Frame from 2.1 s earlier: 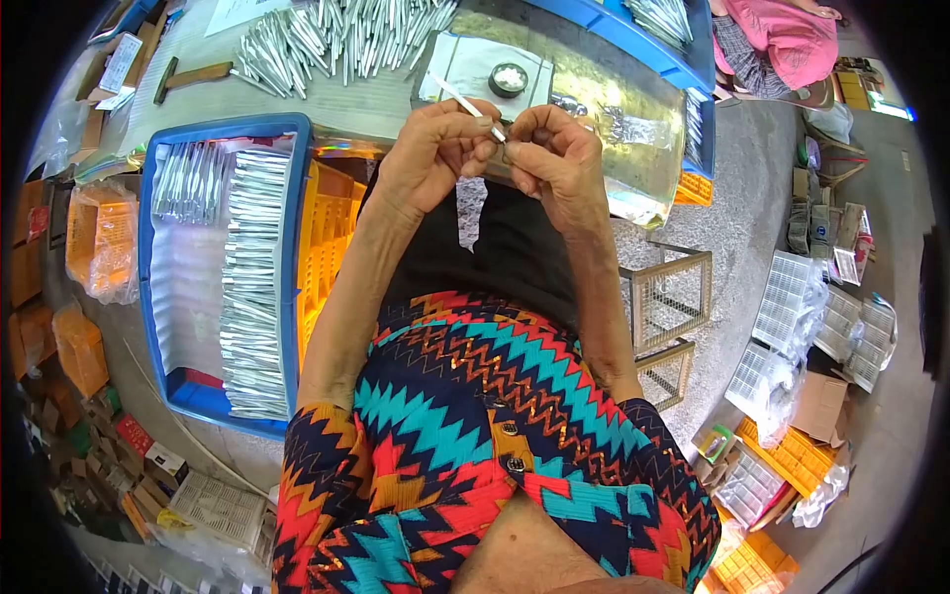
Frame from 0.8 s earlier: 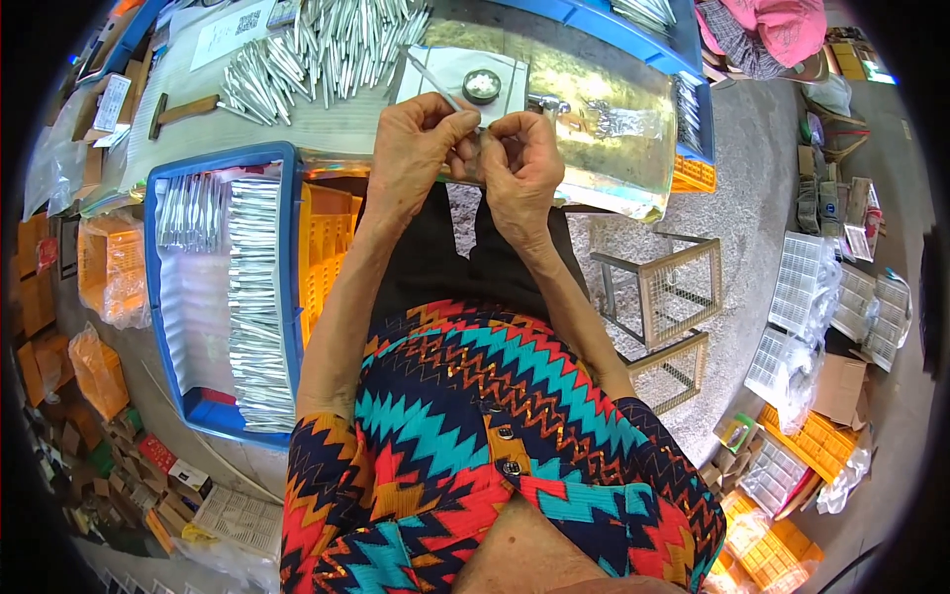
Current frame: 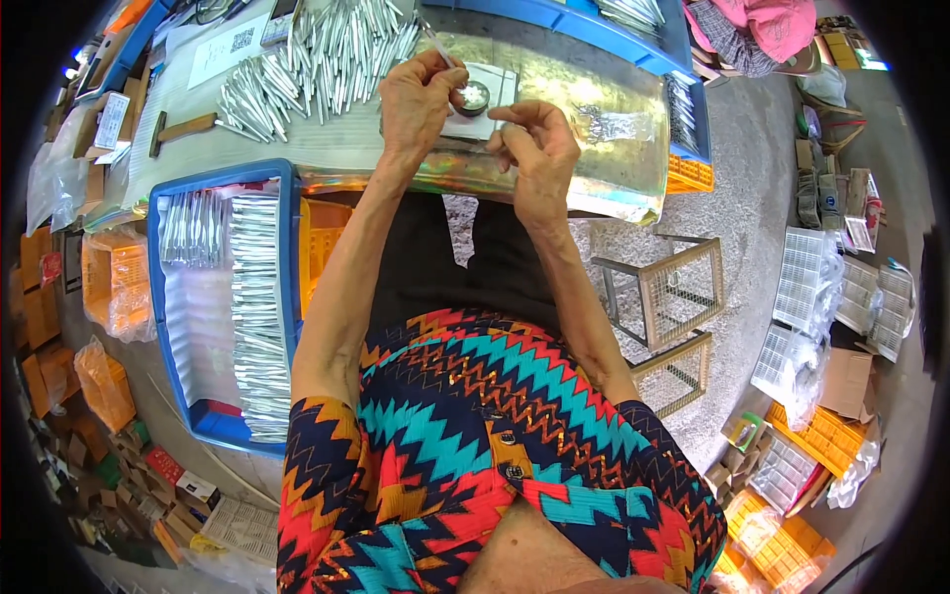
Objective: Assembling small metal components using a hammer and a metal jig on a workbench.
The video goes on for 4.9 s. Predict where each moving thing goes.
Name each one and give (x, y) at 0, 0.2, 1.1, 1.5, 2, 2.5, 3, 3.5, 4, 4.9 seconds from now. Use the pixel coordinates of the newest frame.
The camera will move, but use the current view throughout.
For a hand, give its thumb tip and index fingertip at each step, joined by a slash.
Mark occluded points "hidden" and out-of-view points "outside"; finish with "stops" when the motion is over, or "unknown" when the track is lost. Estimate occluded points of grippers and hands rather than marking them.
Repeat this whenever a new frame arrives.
ball-peen hammer with pale wooden handle: (529, 129) (529, 129) (529, 129) (524, 142) (537, 64) (515, 38) outside (544, 89) (515, 163) (501, 177)
slim silver metal rod: (444, 55) (447, 48) (467, 48) (479, 60) (481, 69) (482, 69) (482, 72) (492, 63) (411, 65) (260, 237)
left hand: (461, 71)/(466, 73) (465, 68)/(470, 70) (474, 77)/(472, 74) (477, 83)/(470, 76) (480, 84)/(471, 77) (479, 84)/(472, 74) (483, 85)/(473, 76) (486, 81)/(476, 73) (432, 71)/(443, 68) (275, 218)/(275, 231)
right hand: (511, 127)/(516, 112) (535, 155)/(540, 140) (547, 190)/(554, 188) (536, 177)/(537, 171) (595, 114)/(591, 111) (600, 101)/(616, 75) (662, 65)/(659, 52) (604, 129)/(615, 139) (547, 162)/(537, 178) (552, 177)/(544, 195)

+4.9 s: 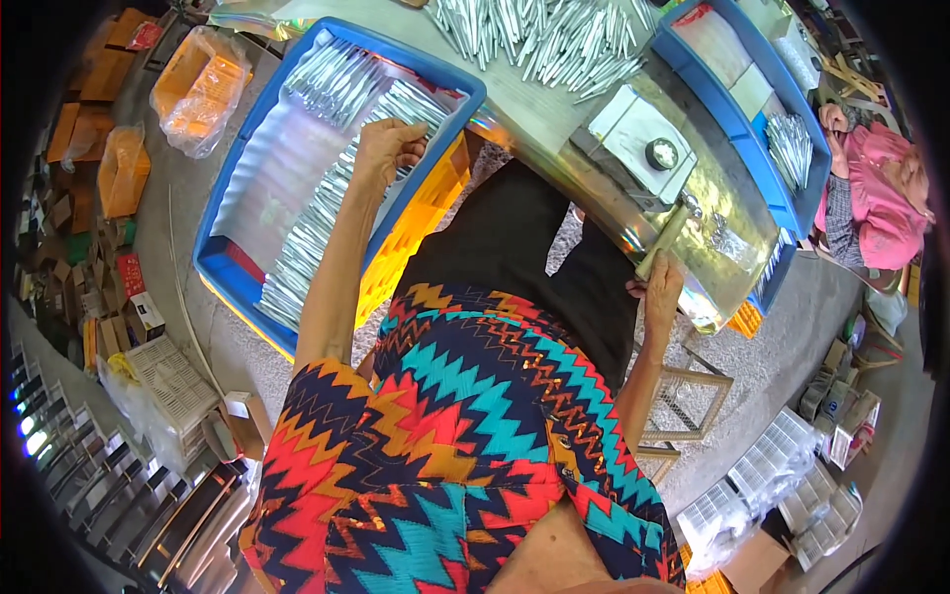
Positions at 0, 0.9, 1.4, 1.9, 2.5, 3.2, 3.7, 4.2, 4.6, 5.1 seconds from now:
ball-peen hammer with pale wooden handle: (668, 235) (713, 233) stops
slim silver metal rod: hidden hidden hidden (565, 98) (588, 105) (641, 161) (638, 166) (639, 149) (650, 132) (666, 110)
left hand: (425, 125)/(416, 136) (571, 97)/(573, 90) (557, 90)/(567, 83) (540, 108)/(538, 102) (586, 132)/(584, 128) (644, 178)/(649, 176) (645, 183)/(652, 182) (653, 190)/(650, 190) (658, 162)/(660, 160) (668, 134)/(671, 132)
right hand: (664, 252)/(647, 261) (660, 271)/(649, 274) (663, 271)/(653, 275) (694, 235)/(695, 233) (693, 225)/(698, 229) (668, 215)/(665, 204) (660, 214)/(663, 206) (650, 210)/(660, 210) (664, 194)/(671, 192) (669, 208)/(677, 194)

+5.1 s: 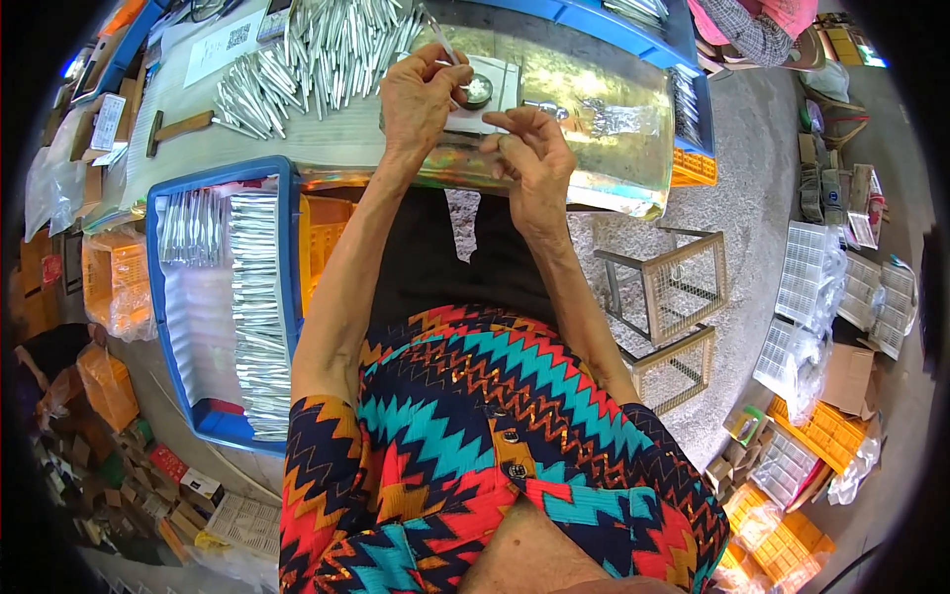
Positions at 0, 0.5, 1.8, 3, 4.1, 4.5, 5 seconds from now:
ball-peen hammer with pale wooden handle: (546, 113) (546, 113) (546, 113) (543, 151) (539, 64) (554, 54) (564, 136)
slim silver metal rod: (447, 49) (448, 47) (470, 46) (481, 64) (485, 58) (489, 61) (437, 37)
left hand: (464, 69)/(467, 64) (466, 67)/(470, 62) (480, 69)/(481, 69) (480, 78)/(470, 72) (486, 73)/(474, 65) (486, 74)/(481, 64) (466, 64)/(467, 65)
right hand: (509, 138)/(511, 118) (521, 196)/(523, 175) (501, 101)/(500, 74) (551, 169)/(545, 166) (573, 107)/(587, 93) (594, 107)/(611, 109) (576, 143)/(565, 164)

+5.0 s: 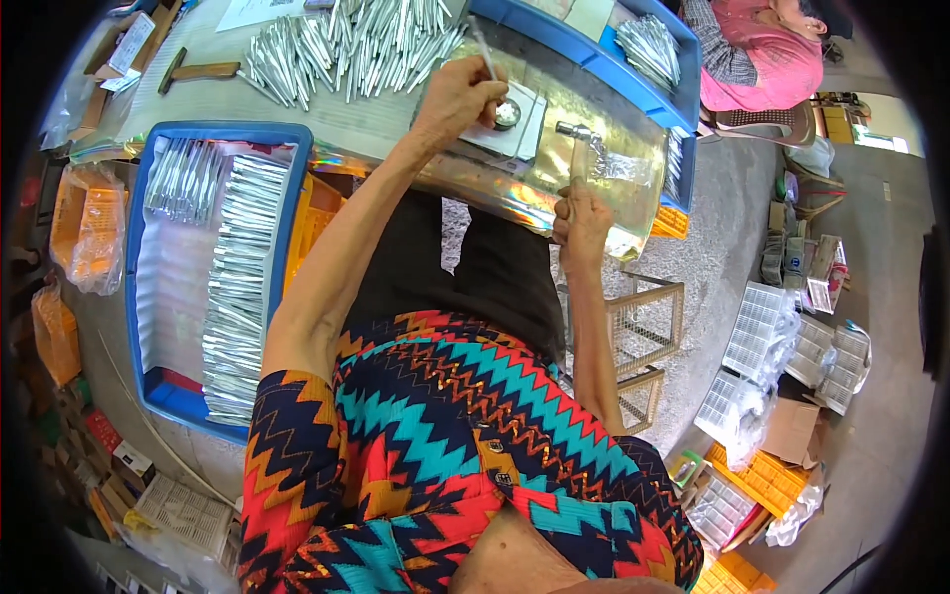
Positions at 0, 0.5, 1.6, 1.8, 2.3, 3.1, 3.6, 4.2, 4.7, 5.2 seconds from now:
ball-peen hammer with pale wooden handle: (577, 172) (541, 184) stops
slim silver metal rod: (485, 53) (406, 69) hidden hidden hidden hidden hidden hidden hidden hidden
slim silver metal rod: hidden hidden hidden hidden hidden (404, 91) (404, 85) (406, 76) (452, 101) (479, 140)
left hand: (505, 86)/(504, 87) (431, 80)/(435, 71) (276, 185)/(267, 188) (376, 108)/(372, 103) (413, 86)/(411, 79) (396, 107)/(391, 112) (404, 121)/(398, 130) (415, 103)/(404, 90) (472, 119)/(470, 108) (488, 140)/(497, 139)
right hand: (581, 181)/(567, 197) (553, 198)/(535, 212) (543, 230)/(538, 234) (540, 231)/(535, 234) (533, 235)/(533, 236) (586, 179)/(589, 176) (581, 175)/(586, 171) (592, 164)/(594, 164) (588, 169)/(585, 165) (532, 167)/(528, 167)

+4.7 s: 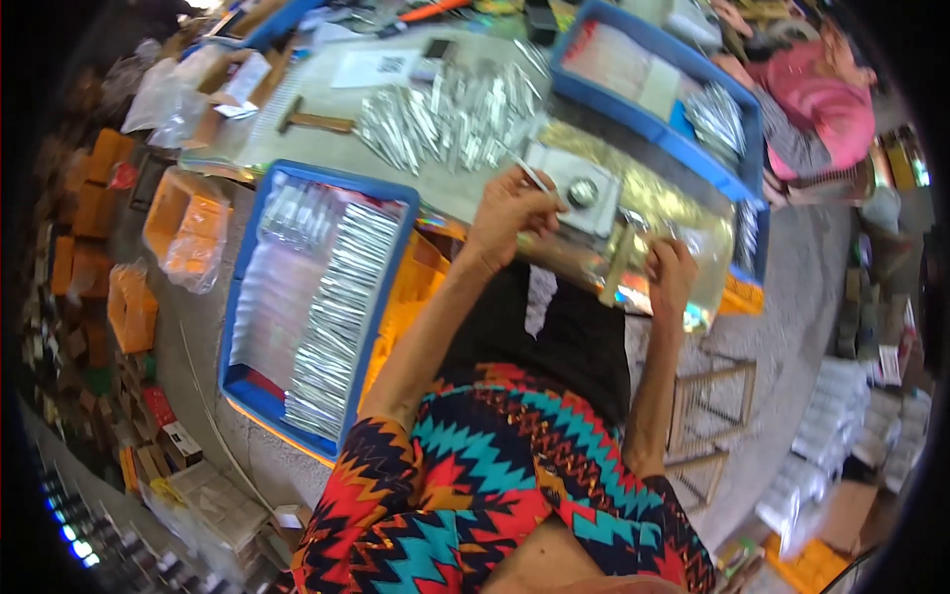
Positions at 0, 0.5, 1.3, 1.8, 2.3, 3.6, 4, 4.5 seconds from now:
ball-peen hammer with pale wooden handle: (620, 254) (620, 254) (620, 254) (620, 254) (620, 254) (620, 254) (620, 254) (643, 254)
slim silver metal rod: (537, 181) (559, 216) (561, 223) (553, 215) (561, 186) (576, 144) (585, 145) (593, 162)
left hand: (554, 198)/(552, 188) (566, 216)/(574, 216) (570, 228)/(579, 227) (580, 233)/(580, 232) (577, 201)/(580, 201) (584, 169)/(587, 171) (586, 173)/(588, 175) (592, 179)/(591, 174)
right hand: (658, 244)/(656, 241) (601, 241)/(598, 242) (598, 255)/(600, 254) (596, 246)/(591, 251) (588, 245)/(585, 218) (632, 290)/(630, 272) (612, 281)/(628, 275) (639, 266)/(636, 268)

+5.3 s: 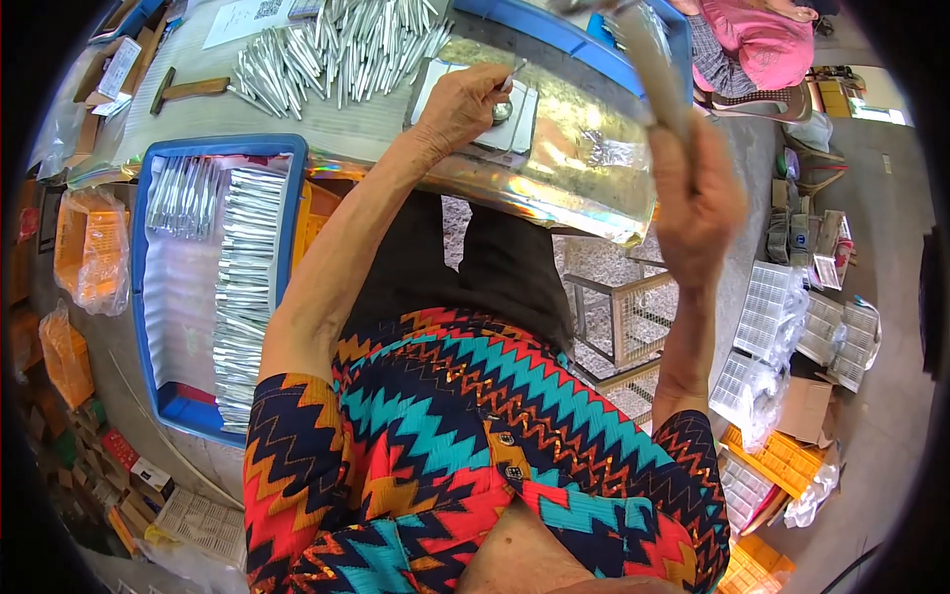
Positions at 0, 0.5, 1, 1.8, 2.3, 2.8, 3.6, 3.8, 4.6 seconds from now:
ball-peen hammer with pale wooden handle: (658, 71) (706, 64) (610, 130) (538, 179) stops
slim silver metal rod: (508, 77) (512, 78) (514, 72) (349, 105) (251, 212) hidden hidden hidden hidden
left hand: (506, 92)/(502, 88) (506, 94)/(502, 86) (508, 93)/(504, 85) (376, 114)/(373, 100) (265, 195)/(260, 210) (277, 193)/(277, 205) (325, 87)/(317, 87) (320, 90)/(306, 82) (365, 117)/(354, 113)
right hand: (650, 135)/(666, 109) (699, 121)/(706, 104) (603, 164)/(609, 175) (551, 197)/(537, 212) (547, 198)/(535, 216) (547, 202)/(535, 219) (556, 214)/(549, 222) (563, 200)/(556, 208) (578, 157)/(583, 158)

